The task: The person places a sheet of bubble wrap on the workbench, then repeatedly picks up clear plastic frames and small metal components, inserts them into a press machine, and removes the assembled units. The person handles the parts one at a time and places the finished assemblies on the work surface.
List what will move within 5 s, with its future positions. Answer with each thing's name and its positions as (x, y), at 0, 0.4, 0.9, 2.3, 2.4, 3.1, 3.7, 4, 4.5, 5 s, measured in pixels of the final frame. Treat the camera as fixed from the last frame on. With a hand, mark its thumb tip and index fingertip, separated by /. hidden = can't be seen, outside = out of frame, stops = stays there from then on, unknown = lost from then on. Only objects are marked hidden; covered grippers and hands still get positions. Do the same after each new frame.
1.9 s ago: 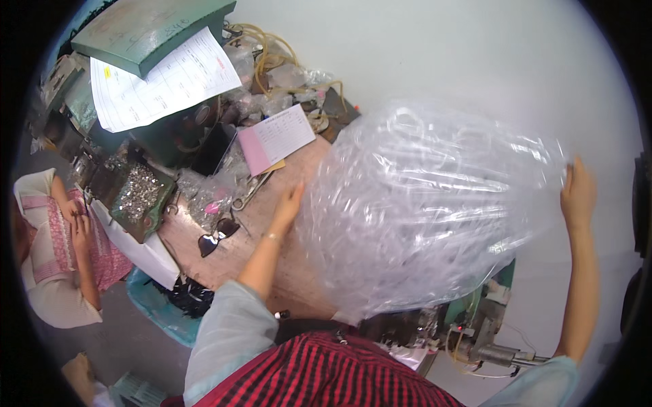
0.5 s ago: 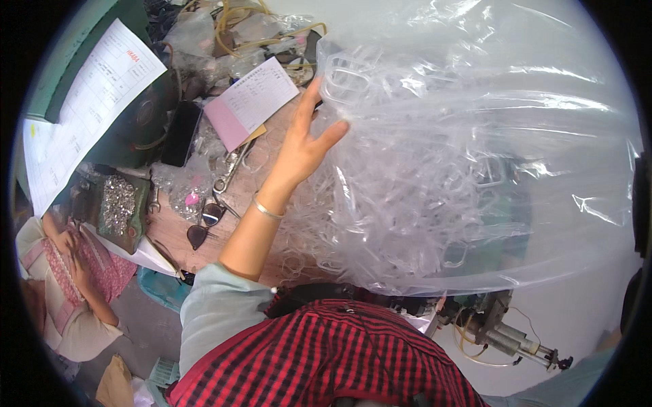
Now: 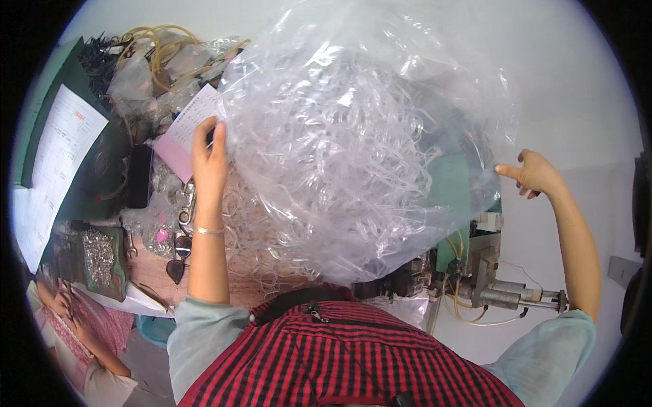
large clear plastic bag: (367, 137) (383, 124) (395, 48) (319, 37) (319, 37) hidden hidden hidden hidden hidden
heap of clear eyeglass frames: (331, 163) (330, 167) (315, 161) stops
white woven sheet: (407, 310) (407, 310) (407, 310) (407, 310) (407, 310) (407, 310) (353, 299) (352, 299) (368, 311) (375, 313)
clear eyeglass frame: hidden hidden hidden hidden hidden hidden (300, 309) (300, 309) (300, 309) (315, 309)
left hand: (224, 127)/(218, 120) (340, 203)/(333, 136) (296, 58)/(268, 13) (209, 236)/(195, 224) (217, 252)/(204, 241) (254, 299)/(256, 293) (288, 300)/(279, 289) (290, 296)/(285, 290) (321, 318)/(315, 312) (334, 328)/(329, 333)
right hand: (496, 165)/(515, 167) (505, 115)/(503, 124) (469, 62)/(468, 63) (343, 98)/(335, 84) (343, 237)/(336, 229) (400, 330)/(401, 324) (374, 319)/(378, 301) (369, 309)/(376, 294) (384, 305)/(383, 301) (366, 335)/(361, 333)

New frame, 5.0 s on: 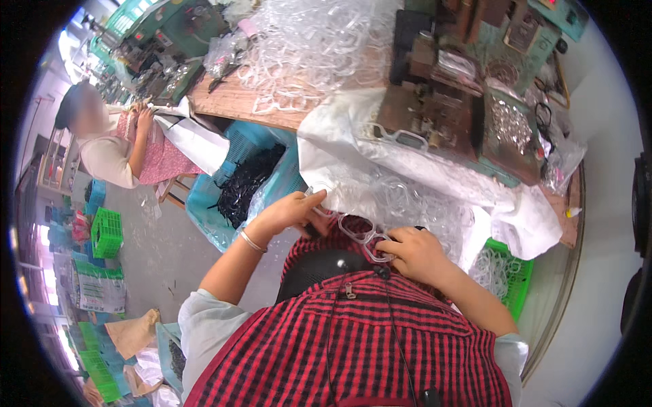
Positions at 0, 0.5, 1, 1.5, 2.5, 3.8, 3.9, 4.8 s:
white woven sheet: (413, 188) (405, 182) (404, 193) (408, 188) (413, 170) stops
left hand: (327, 186)/(328, 215) (331, 87)/(292, 51) (347, 32)/outside (316, 197)/(341, 187) (373, 12)/(367, 7) (441, 118)/(463, 106) (444, 117)/(463, 105) (295, 75)/(287, 78)
right hand: (394, 256)/(386, 245) (473, 253)/(486, 234) (414, 266)/(413, 235) (438, 252)/(438, 230) (487, 221)/(494, 205) (526, 133)/(528, 132) (535, 133)/(539, 130) (512, 140)/(514, 133)

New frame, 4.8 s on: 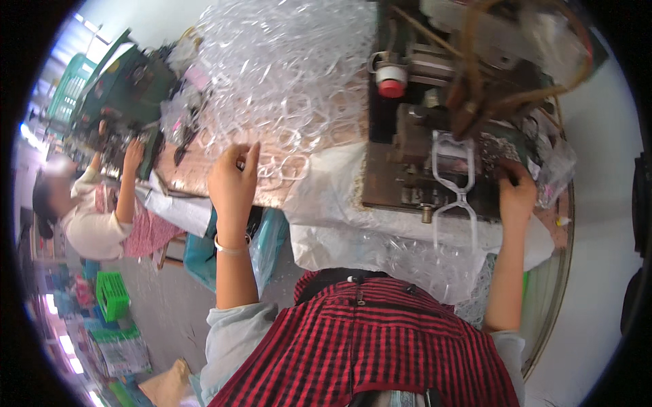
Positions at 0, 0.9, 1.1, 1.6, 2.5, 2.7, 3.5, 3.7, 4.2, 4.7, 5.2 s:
clear eyeglass frame: hidden (339, 228) (335, 70) (334, 49) (433, 199) (457, 197) (433, 201) (433, 201) hidden hidden hidden
clear eyeglass frame: hidden hidden hidden hidden hidden hidden hidden (257, 146) (422, 308) (354, 94) (405, 152)
left hand: (263, 153)/(255, 156) (376, 212)/(386, 207) (337, 77)/(358, 77) (355, 57)/(367, 43) (431, 212)/(456, 205) (422, 230)/(443, 221) (265, 138)/(261, 135) (265, 130)/(276, 135) (438, 295)/(438, 293) (309, 109)/(334, 85) (391, 150)/(404, 142)
right hand: (502, 174)/(504, 164) (459, 143)/(477, 115) (451, 135)/(469, 109) (451, 135)/(468, 114) (496, 195)/(503, 191) (506, 170)/(512, 163) (501, 196)/(504, 191) (495, 187)/(499, 184) (498, 194)/(504, 190) (470, 150)/(477, 136) (466, 179)/(486, 134)

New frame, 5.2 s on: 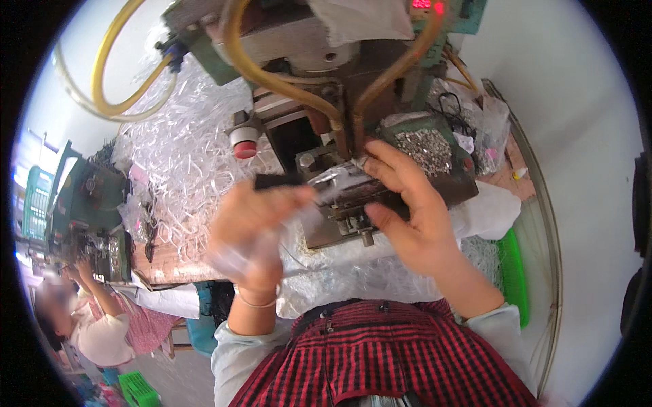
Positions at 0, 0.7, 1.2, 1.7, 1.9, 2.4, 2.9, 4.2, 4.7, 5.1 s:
clear eyeglass frame: (285, 219) (371, 221) (371, 222) (371, 222) (371, 222) (371, 222) hidden hidden hidden hidden
clear eyeglass frame: hidden hidden hidden hidden hidden hidden (239, 176) (370, 221) stops
clear eyeglass frame: hidden hidden hidden hidden hidden hidden hidden (345, 232) (372, 223) (344, 242)
left hand: (277, 220)/(288, 206) (361, 241)/(378, 228) (192, 246)/(182, 239) (169, 246)/(167, 233) (174, 246)/(175, 231) (249, 207)/(240, 196) (199, 181)/(219, 194) (387, 283)/(356, 281) (408, 280)/(369, 271) (371, 288)/(347, 271)
right hand: (380, 198)/(382, 150) (437, 191)/(438, 184) (450, 170)/(448, 160) (447, 185)/(448, 177) (394, 164)/(397, 140) (361, 168)/(370, 129) (453, 194)/(452, 183) (442, 165)/(442, 160) (457, 150)/(457, 143) (452, 170)/(454, 164)

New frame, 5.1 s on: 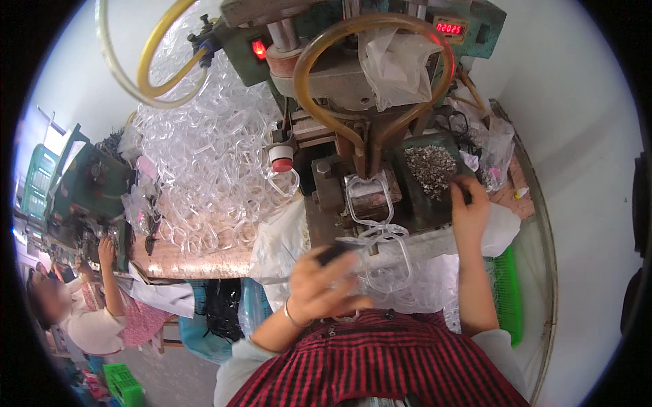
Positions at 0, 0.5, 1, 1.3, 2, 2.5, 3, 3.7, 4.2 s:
clear eyeglass frame: (351, 247) (362, 255) (345, 316) (253, 252) (381, 228) stops
left hand: (374, 294)/(353, 276) (356, 274)/(346, 270) (360, 310)/(354, 304) (205, 253)/(234, 237) (385, 213)/(414, 230) (388, 211)/(415, 228) (234, 167)/(229, 164) (265, 166)/(260, 158) (197, 132)/(209, 129)
right hand: (456, 186)/(458, 180) (438, 181)/(439, 172) (390, 175)/(395, 155) (370, 176)/(381, 143) (458, 176)/(461, 161) (443, 203)/(448, 197) (447, 179)/(446, 169) (380, 173)/(392, 140) (380, 189)/(392, 151)

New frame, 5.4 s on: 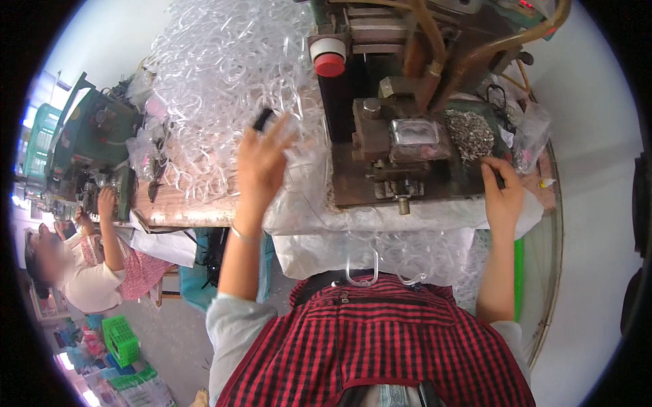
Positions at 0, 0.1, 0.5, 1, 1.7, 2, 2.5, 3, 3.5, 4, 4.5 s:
clear eyeglass frame: hidden hidden hidden hidden hidden (376, 191) (425, 184) stops
clear eyeglass frame: hidden hidden hidden hidden hidden hidden hidden hidden hidden (206, 120) (310, 132)
left hand: (279, 149)/(289, 136) (239, 80)/(241, 74) outside (253, 177)/(252, 170) (243, 122)/(247, 122) (364, 165)/(398, 190) (421, 161)/(450, 180) (339, 204)/(337, 188) (212, 103)/(209, 99) (187, 100)/(203, 99) (327, 142)/(340, 126)
right hand: (486, 168)/(486, 161) (488, 161)/(490, 155) (472, 169)/(476, 163) (484, 160)/(485, 150) (488, 176)/(490, 169) (483, 158)/(485, 151) (497, 141)/(497, 137) (464, 130)/(463, 122) (504, 171)/(504, 165) (423, 133)/(438, 107) (426, 153)/(443, 108)

